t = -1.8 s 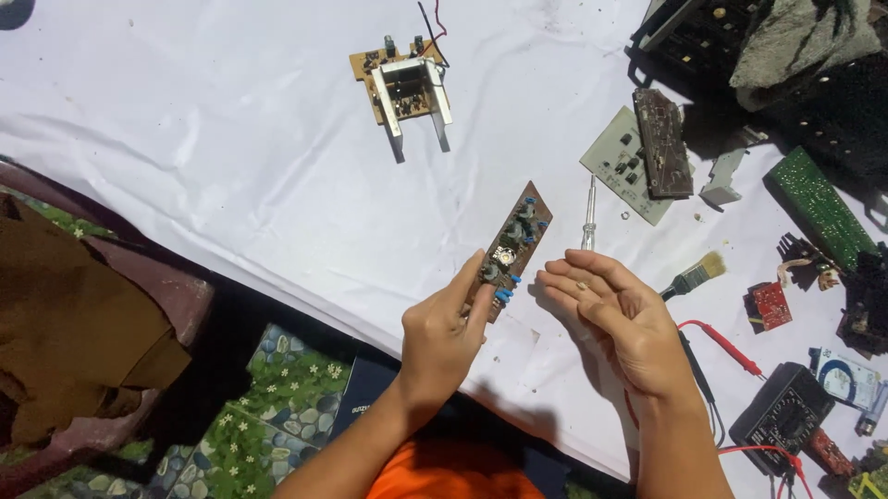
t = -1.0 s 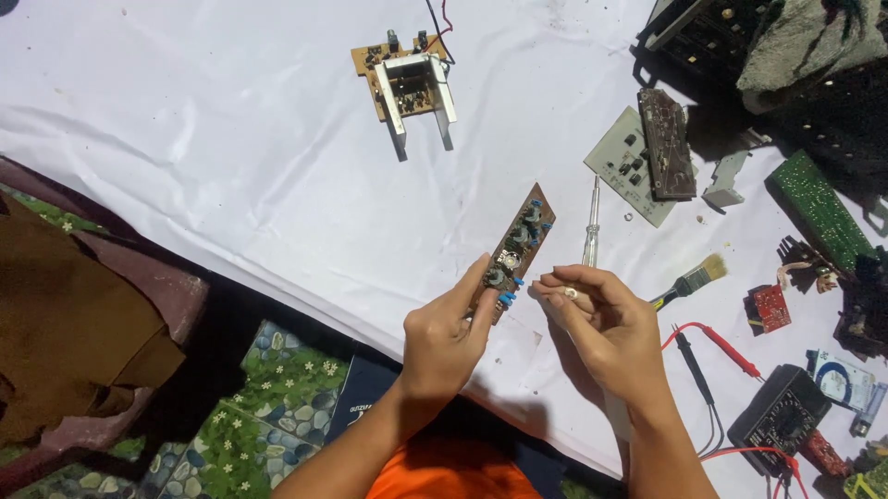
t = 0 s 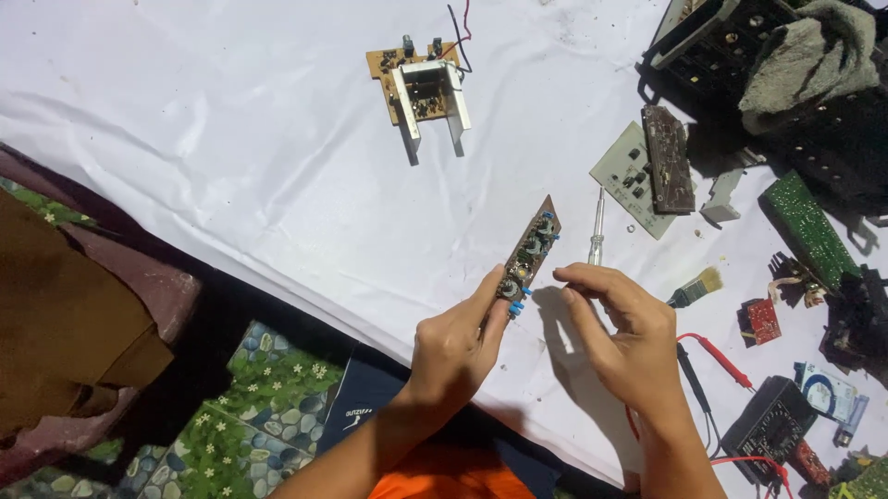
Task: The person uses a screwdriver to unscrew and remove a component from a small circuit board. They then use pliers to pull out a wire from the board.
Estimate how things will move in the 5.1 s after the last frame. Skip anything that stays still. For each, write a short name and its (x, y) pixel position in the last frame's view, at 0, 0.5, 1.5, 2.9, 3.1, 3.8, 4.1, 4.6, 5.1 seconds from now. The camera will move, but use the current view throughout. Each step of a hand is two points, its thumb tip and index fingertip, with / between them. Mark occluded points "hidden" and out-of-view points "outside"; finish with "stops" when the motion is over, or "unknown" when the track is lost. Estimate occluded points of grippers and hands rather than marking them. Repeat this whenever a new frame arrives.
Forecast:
small white round potentiometer disc: hidden hidden hidden (544, 266) (528, 273) (522, 271) hidden hidden hidden
left hand: (501, 300)/(498, 269) (502, 301)/(497, 270) (501, 300)/(497, 270) (502, 299)/(499, 270) (504, 302)/(499, 271) (505, 305)/(498, 271) (508, 305)/(503, 275) (511, 306)/(493, 286) (509, 311)/(504, 277)
right hand: (569, 294)/(560, 276) (571, 296)/(568, 270) (548, 305)/(551, 294) (559, 286)/(551, 267) (545, 284)/(539, 273) (541, 291)/(535, 269) (541, 292)/(532, 273) (538, 288)/(530, 273) (534, 289)/(529, 275)

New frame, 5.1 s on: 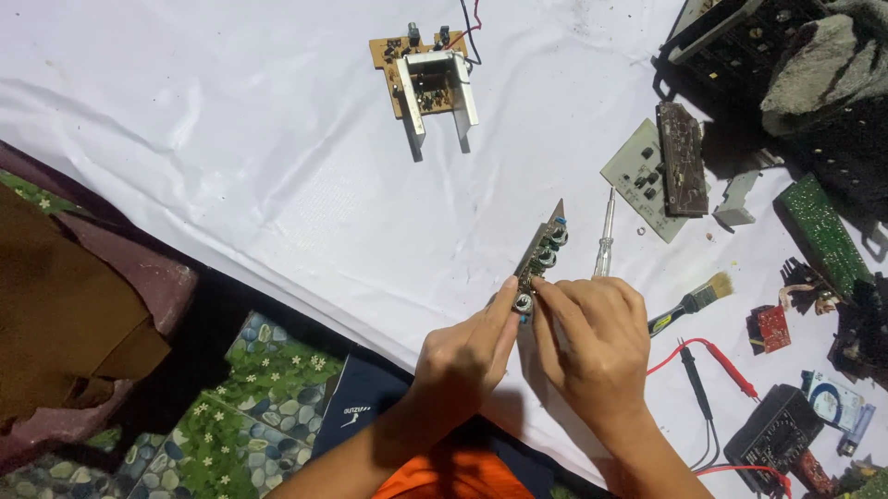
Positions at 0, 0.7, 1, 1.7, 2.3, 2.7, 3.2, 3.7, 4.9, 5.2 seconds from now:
right hand: (542, 296)/(538, 282) (552, 300)/(541, 280) (554, 295)/(543, 281) (540, 300)/(542, 283) (565, 319)/(539, 282) (588, 327)/(540, 288) (566, 330)/(547, 288) (575, 317)/(555, 287) (561, 302)/(565, 297) (553, 299)/(553, 279)

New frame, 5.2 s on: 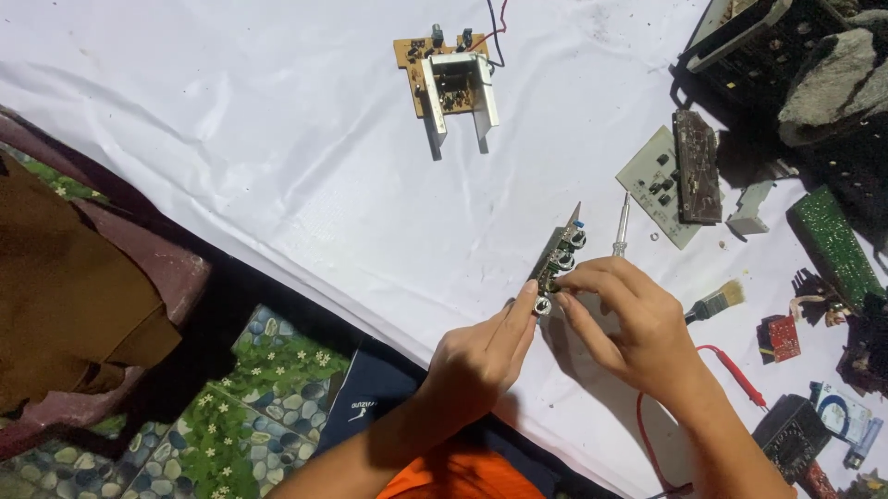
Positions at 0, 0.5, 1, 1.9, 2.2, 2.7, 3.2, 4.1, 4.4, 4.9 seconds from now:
right hand: (566, 299)/(565, 280) (574, 294)/(559, 284) (574, 299)/(557, 283) (568, 295)/(554, 283) (567, 300)/(556, 285) (568, 297)/(559, 287) (571, 307)/(569, 294) (655, 348)/(660, 328) (637, 326)/(637, 311) (636, 328)/(622, 316)

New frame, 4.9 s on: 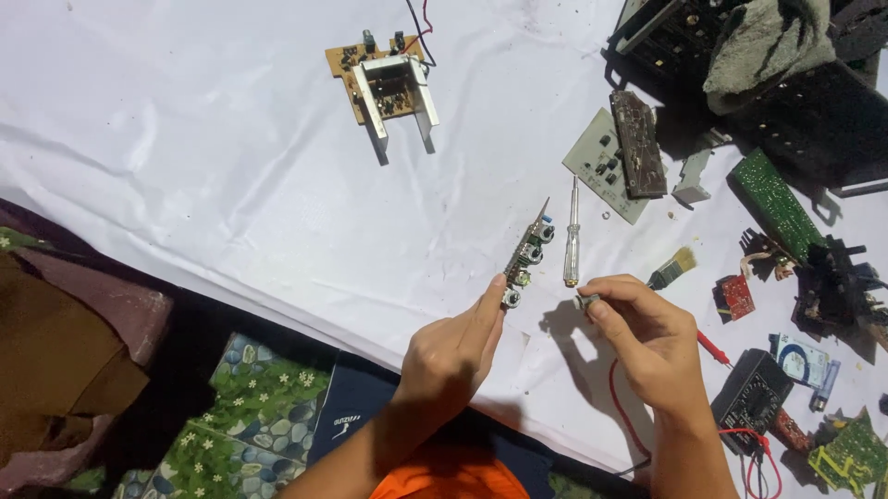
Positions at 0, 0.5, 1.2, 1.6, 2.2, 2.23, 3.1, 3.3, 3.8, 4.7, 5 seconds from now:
small gray metal potentiometer shaft piece: (587, 302) (542, 291) (527, 277) (526, 277) (526, 276) (527, 276) (526, 276) (524, 276) stops
left hand: (497, 310)/(499, 281) (499, 311)/(498, 281) (499, 311)/(497, 281) (501, 311)/(499, 284) (503, 312)/(497, 305) (503, 312)/(497, 302) (500, 310)/(499, 279) (498, 311)/(496, 278) stops
right hand: (596, 305)/(582, 295) (554, 294)/(541, 282) (539, 289)/(534, 269) (545, 293)/(535, 271) (547, 288)/(538, 270) (547, 287)/(537, 269) (541, 289)/(540, 274) (537, 288)/(535, 273) (538, 285)/(536, 272) (530, 287)/(530, 272) (526, 294)/(527, 273)

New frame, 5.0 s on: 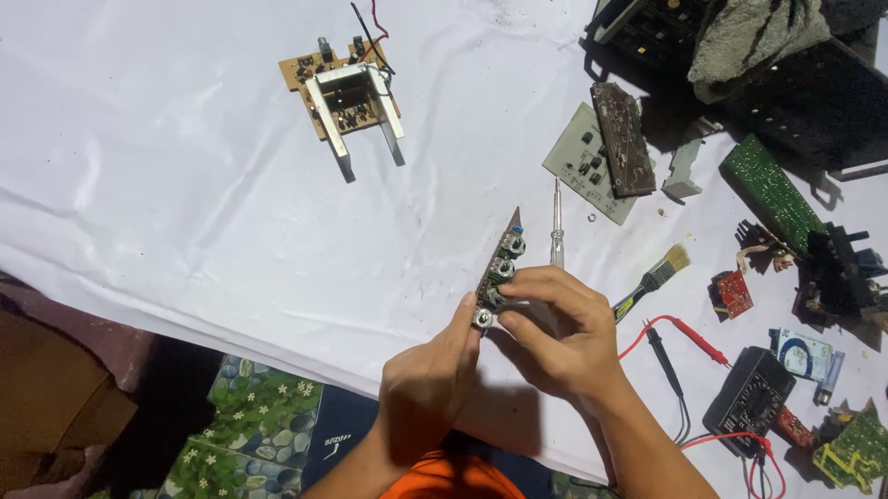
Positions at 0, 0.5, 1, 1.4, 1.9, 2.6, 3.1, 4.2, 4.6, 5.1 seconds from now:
small gray metal potentiometer shaft piece: (495, 297) (497, 297) (496, 295) (496, 294) (497, 294) (507, 300) (508, 300) (524, 311) (540, 306) (517, 305)
left hand: (475, 338)/(467, 304) (475, 338)/(467, 301) (477, 337)/(474, 315) (477, 334)/(473, 312) (471, 337)/(469, 305) (483, 333)/(478, 283) (481, 344)/(479, 287) stops
right hand: (503, 315)/(503, 292) (503, 308)/(513, 298) (511, 300)/(512, 294) (506, 298)/(512, 293) (506, 298)/(512, 295) (511, 304)/(522, 300) (511, 305)/(522, 298) (533, 311)/(536, 305) (548, 304)/(550, 301) (526, 306)/(532, 301)

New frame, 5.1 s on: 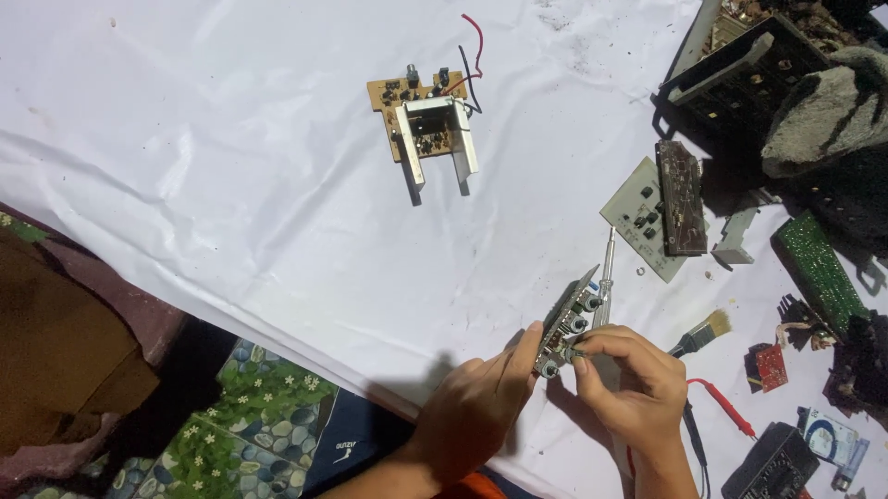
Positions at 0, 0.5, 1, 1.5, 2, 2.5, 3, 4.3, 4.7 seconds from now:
small gray metal potentiometer shaft piece: (568, 352) (566, 349) (566, 348) (563, 346) (563, 346) (564, 347) (562, 345) (553, 344) (552, 343)

